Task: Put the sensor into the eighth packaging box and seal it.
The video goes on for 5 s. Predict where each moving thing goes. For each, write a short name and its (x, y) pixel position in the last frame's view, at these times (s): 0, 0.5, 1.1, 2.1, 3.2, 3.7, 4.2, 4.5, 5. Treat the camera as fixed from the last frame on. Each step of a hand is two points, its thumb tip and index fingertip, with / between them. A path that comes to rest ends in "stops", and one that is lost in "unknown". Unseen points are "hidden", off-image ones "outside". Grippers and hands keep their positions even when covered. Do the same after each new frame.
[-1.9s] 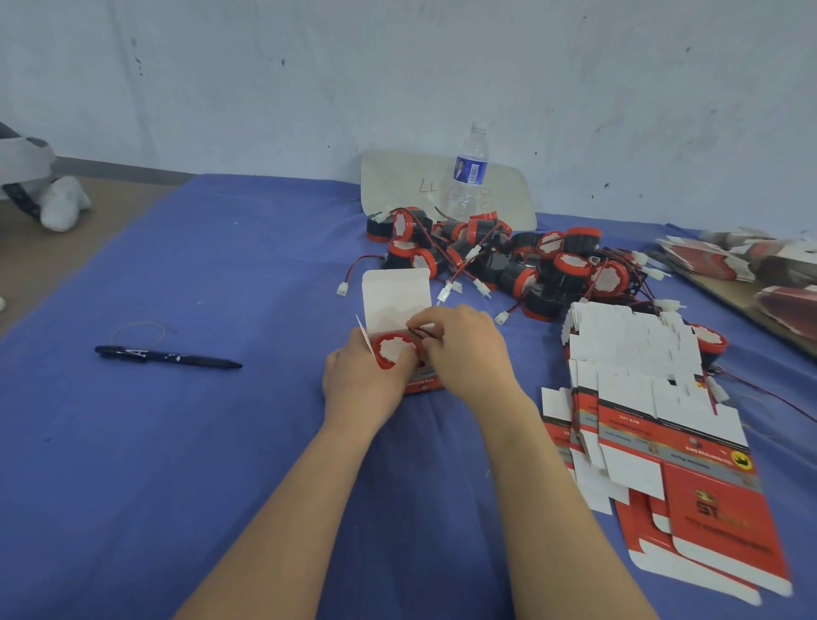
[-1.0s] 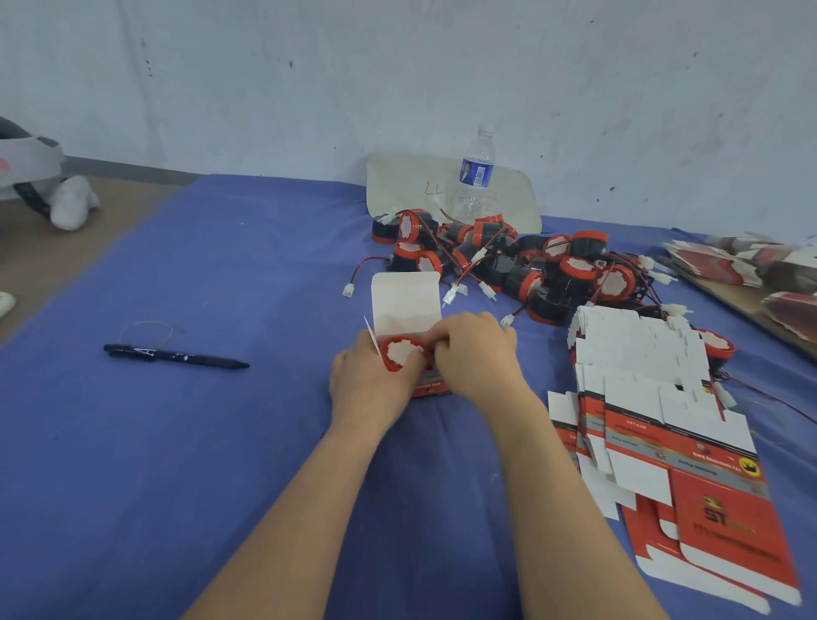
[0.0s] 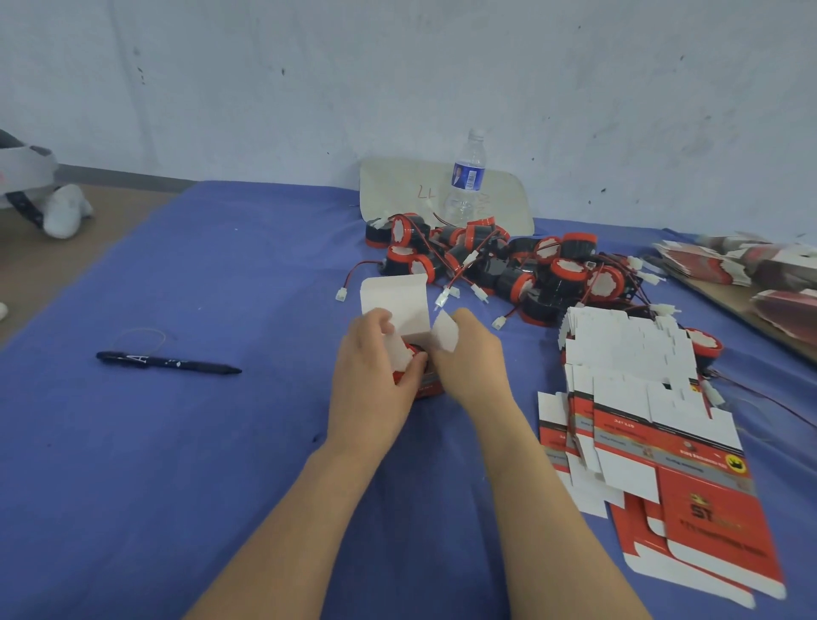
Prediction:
red and white packaging box: (411, 360) (400, 360) (404, 365) (409, 363) (412, 352) (411, 343) (407, 343) (409, 341) (400, 359)
left hand: (419, 350)/(391, 316) (384, 350)/(355, 320) (353, 346)/(388, 348) (384, 343)/(404, 321) (411, 353)/(391, 314) (396, 344)/(391, 295) (386, 313)/(399, 301) (398, 317)/(394, 298) (366, 301)/(392, 295)
right hand: (440, 343)/(445, 337) (420, 330)/(410, 346) (407, 373)/(392, 336) (419, 348)/(412, 327) (430, 325)/(446, 303) (402, 326)/(430, 306) (396, 324)/(430, 301) (425, 304)/(400, 333) (400, 312)/(380, 305)

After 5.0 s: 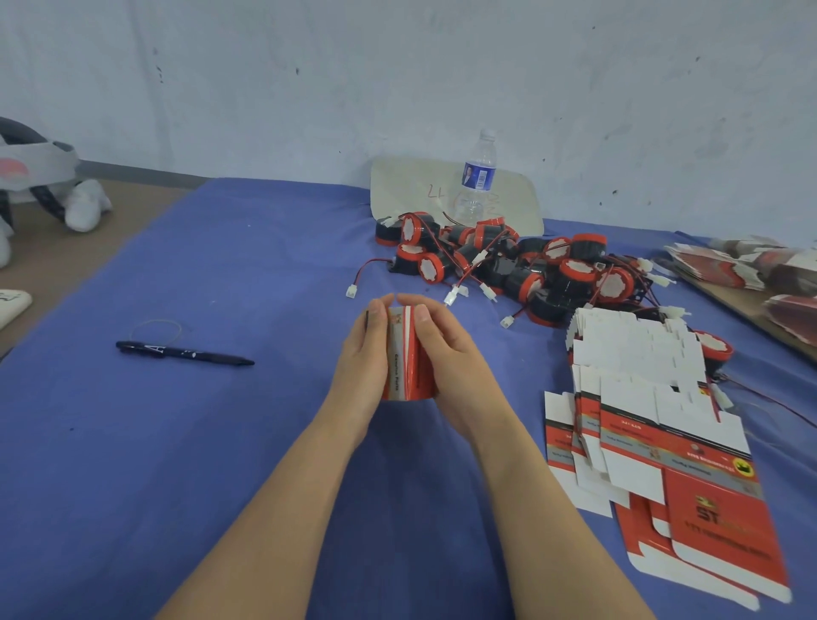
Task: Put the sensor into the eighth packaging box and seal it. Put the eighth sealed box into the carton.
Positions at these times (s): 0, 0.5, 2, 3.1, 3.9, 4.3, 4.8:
red and white packaging box: (408, 354) (410, 361) (413, 370) (386, 348) (395, 349) (401, 354) (476, 311)
left hand: (376, 297)/(402, 292) (386, 299)/(423, 329) (385, 303)/(425, 333) (348, 297)/(374, 319) (362, 300)/(392, 305) (369, 290)/(410, 299) (434, 240)/(467, 233)
right hand: (410, 308)/(390, 301) (414, 312)/(394, 307) (414, 320)/(405, 306) (402, 316)/(388, 291) (408, 309)/(396, 287) (421, 301)/(380, 320) (537, 254)/(475, 256)

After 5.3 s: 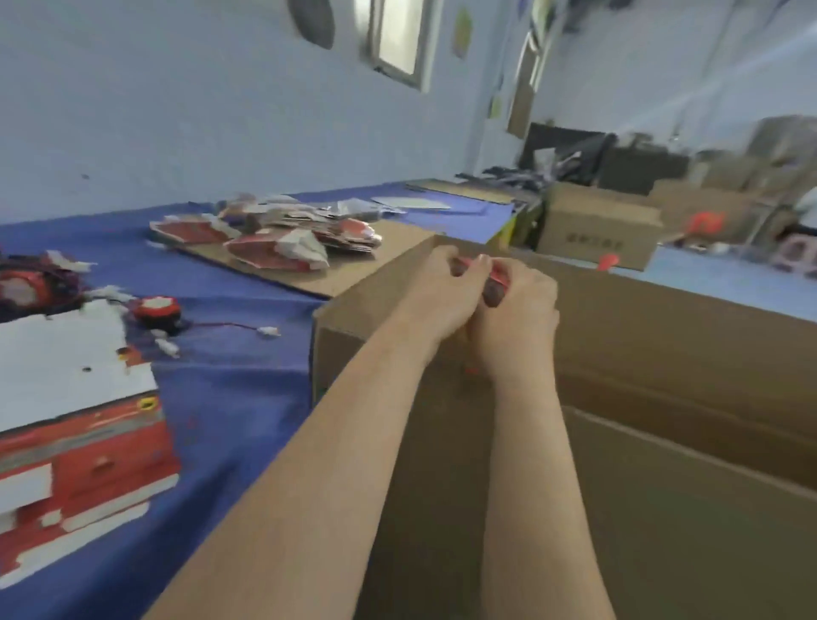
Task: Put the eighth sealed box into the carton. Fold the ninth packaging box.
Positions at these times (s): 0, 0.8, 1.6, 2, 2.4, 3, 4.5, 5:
red and white packaging box: (77, 441) (53, 442) (63, 397) outside outside outside outside outside
left hand: (486, 258)/(472, 260) outside (28, 384)/outside outside outside outside outside outside
right hand: (469, 277)/(483, 256) (117, 409)/(103, 410) (133, 362)/(185, 320) outside outside outside outside outside

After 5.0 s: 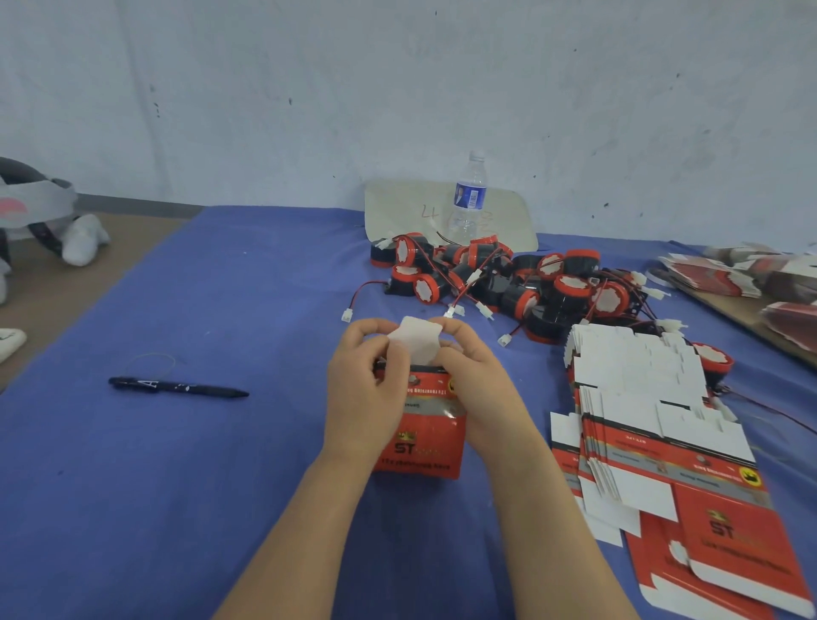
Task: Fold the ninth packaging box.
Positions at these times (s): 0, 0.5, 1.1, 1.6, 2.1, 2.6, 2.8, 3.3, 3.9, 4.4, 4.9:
red and white packaging box: (419, 404) (422, 387) (410, 402) (412, 397) (404, 388) (387, 365) (425, 369) (382, 360) (447, 352) (382, 357) (425, 346)
left hand: (391, 338)/(410, 359) (402, 314)/(365, 297) (367, 329)/(392, 317) (369, 321)/(402, 316) (354, 317)/(395, 312) (316, 302)/(344, 302) (396, 311)/(402, 301) (332, 323)/(387, 344) (447, 361)/(421, 319) (365, 366)/(366, 352) (367, 311)/(400, 310)
right hand: (423, 356)/(413, 330) (447, 352)/(437, 312) (402, 371)/(387, 368) (394, 370)/(387, 363) (421, 346)/(388, 340) (377, 343)/(396, 285) (463, 301)/(422, 323) (398, 363)/(398, 323) (451, 361)/(443, 366) (403, 344)/(411, 318) (479, 309)/(441, 342)

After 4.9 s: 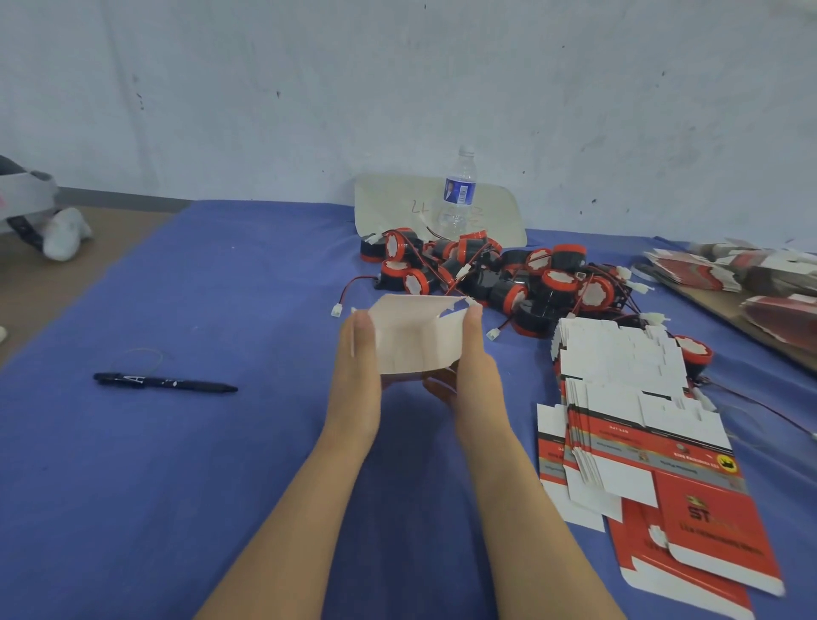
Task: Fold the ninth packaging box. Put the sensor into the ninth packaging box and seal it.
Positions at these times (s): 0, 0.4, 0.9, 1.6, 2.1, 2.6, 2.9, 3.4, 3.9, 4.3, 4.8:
red and white packaging box: (414, 339) (386, 340) (400, 346) (394, 368) (391, 390) (417, 382) (407, 390) (392, 366) (342, 351) stops
red and black wired sensor: (476, 249) (476, 249) (476, 249) (476, 249) (476, 249) (476, 249) (476, 249) (476, 249) (476, 249) (456, 347) (472, 349)
left hand: (355, 304)/(389, 303) (343, 314)/(376, 316) (356, 338)/(348, 327) (355, 358)/(377, 328) (360, 352)/(374, 366) (378, 343)/(401, 328) (388, 314)/(389, 338) (356, 317)/(326, 308) (301, 349)/(298, 324) (302, 351)/(304, 331) (304, 352)/(301, 331)
right hand: (467, 303)/(430, 335) (442, 327)/(434, 332) (437, 331)/(407, 342) (433, 360)/(428, 325) (414, 364)/(407, 341) (475, 300)/(461, 353) (432, 323)/(432, 356) (435, 312)/(425, 335) (420, 304)/(437, 296) (482, 264)/(459, 280) (465, 354)/(461, 309)

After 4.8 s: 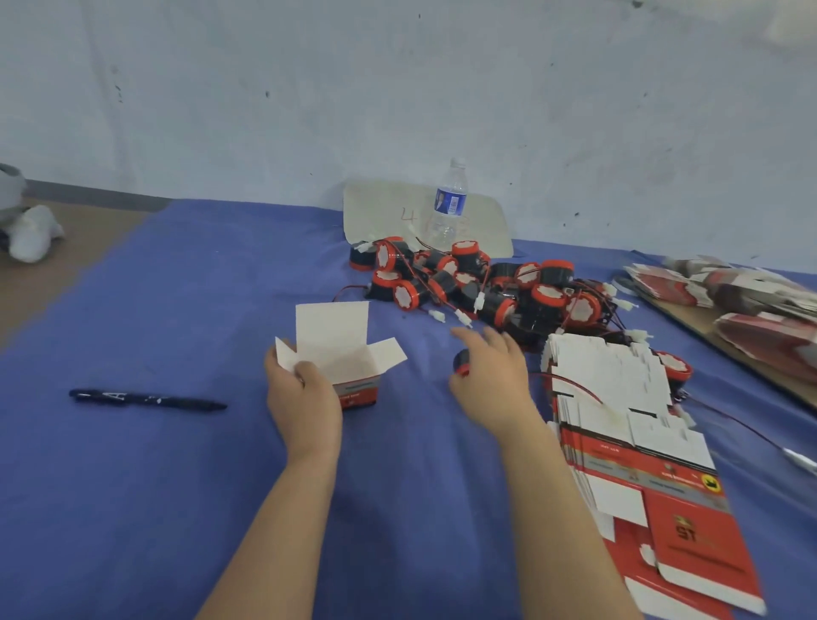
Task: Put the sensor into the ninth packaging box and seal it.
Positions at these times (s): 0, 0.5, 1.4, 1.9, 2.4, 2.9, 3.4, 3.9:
red and white packaging box: (341, 366) (360, 365) (374, 372) stops
red and black wired sensor: (465, 364) (419, 306) (360, 372) (356, 372) (361, 373) stops
flat red and white box blank: (664, 493) (662, 519) (655, 521) stops
left hand: (297, 367)/(294, 345) (311, 350)/(308, 326) (362, 366)/(350, 355) (360, 364)/(350, 351) (361, 364)/(351, 349) (363, 367)/(353, 352) stops
right hand: (459, 370)/(455, 325) (417, 303)/(420, 279) (462, 329)/(455, 328) (388, 322)/(365, 334) (399, 344)/(405, 351) (410, 351)/(393, 346) (403, 332)/(397, 330) (416, 347)/(394, 344)

